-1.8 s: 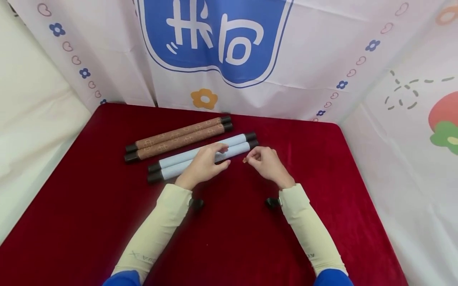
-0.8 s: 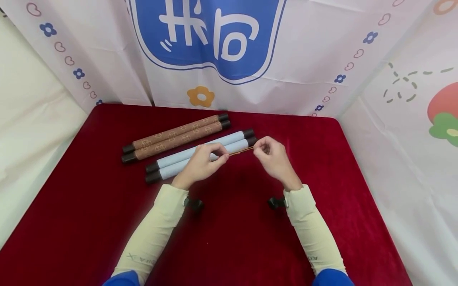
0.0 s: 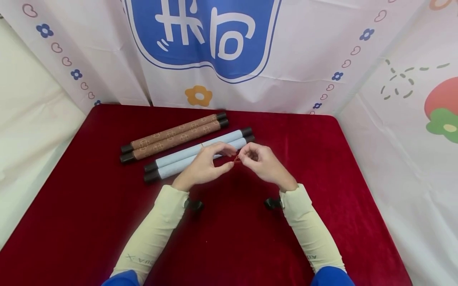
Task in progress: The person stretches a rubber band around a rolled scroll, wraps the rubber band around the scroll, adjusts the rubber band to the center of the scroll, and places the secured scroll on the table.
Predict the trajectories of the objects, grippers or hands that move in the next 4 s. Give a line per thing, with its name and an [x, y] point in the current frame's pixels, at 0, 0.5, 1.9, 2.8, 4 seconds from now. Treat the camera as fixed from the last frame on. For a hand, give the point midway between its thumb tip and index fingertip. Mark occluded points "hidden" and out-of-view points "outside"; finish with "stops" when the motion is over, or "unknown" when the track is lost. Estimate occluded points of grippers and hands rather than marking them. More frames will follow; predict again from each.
thin tan rubber band: [236, 159] [233, 161] [222, 169] [232, 159] [247, 163]
left hand: [229, 158] [227, 160] [218, 161] [229, 164] [184, 136]
right hand: [233, 158] [235, 161] [227, 165] [229, 149] [238, 162]

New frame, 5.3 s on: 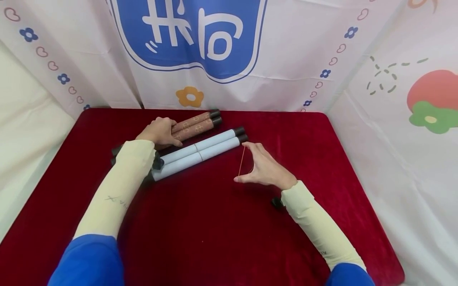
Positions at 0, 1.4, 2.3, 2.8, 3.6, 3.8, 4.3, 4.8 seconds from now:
brown patterned rolled scroll: [168, 137] [177, 167] [179, 178] [182, 180] [188, 183] stops
thin tan rubber band: [242, 161] [233, 152] [228, 166] [229, 168] [230, 169] [231, 168] [230, 163] [226, 162]
left hand: [174, 137] [180, 167] [188, 177] [190, 183] [194, 182] [194, 184] [208, 180] [222, 170]
right hand: [233, 161] [222, 151] [223, 163] [229, 157] [228, 169] [229, 167] [223, 156] [222, 163]

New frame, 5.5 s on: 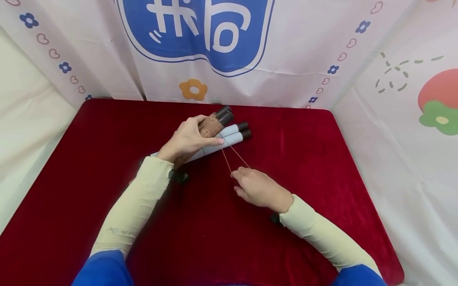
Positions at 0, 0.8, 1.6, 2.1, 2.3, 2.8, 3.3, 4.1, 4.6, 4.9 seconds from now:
brown patterned rolled scroll: [186, 145] [189, 159] [194, 173] [193, 175] [193, 175] [192, 175] [194, 175] [194, 174] [195, 173] [199, 170]
thin tan rubber band: [230, 156] [241, 150] [242, 152] [243, 158] [241, 157] [236, 157] [233, 158] [229, 159] stops
left hand: [211, 130] [219, 127] [229, 145] [233, 150] [240, 154] [231, 163] [234, 163] [228, 165] [233, 161] [226, 163]
right hand: [228, 182] [243, 168] [238, 150] [240, 145] [239, 142] [240, 141] [242, 141] [243, 141] [244, 141] [247, 139]

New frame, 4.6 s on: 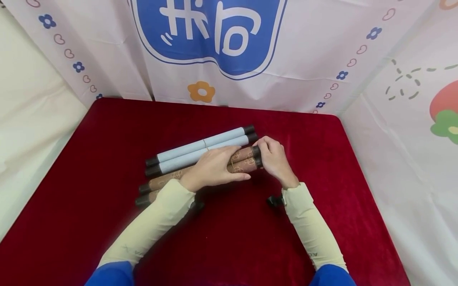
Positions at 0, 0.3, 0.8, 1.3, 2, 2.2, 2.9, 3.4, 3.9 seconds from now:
brown patterned rolled scroll: [200, 174] [204, 172] [205, 171] [206, 171] [206, 172] [207, 171] [209, 171] stops
thin tan rubber band: [233, 163] [231, 162] [231, 163] [228, 163] [225, 166] [224, 166] [221, 167] [216, 168] [215, 169]
left hand: [238, 163] [232, 166] [237, 165] [231, 165] [229, 166] [232, 167] [228, 168] [213, 171] [210, 175]

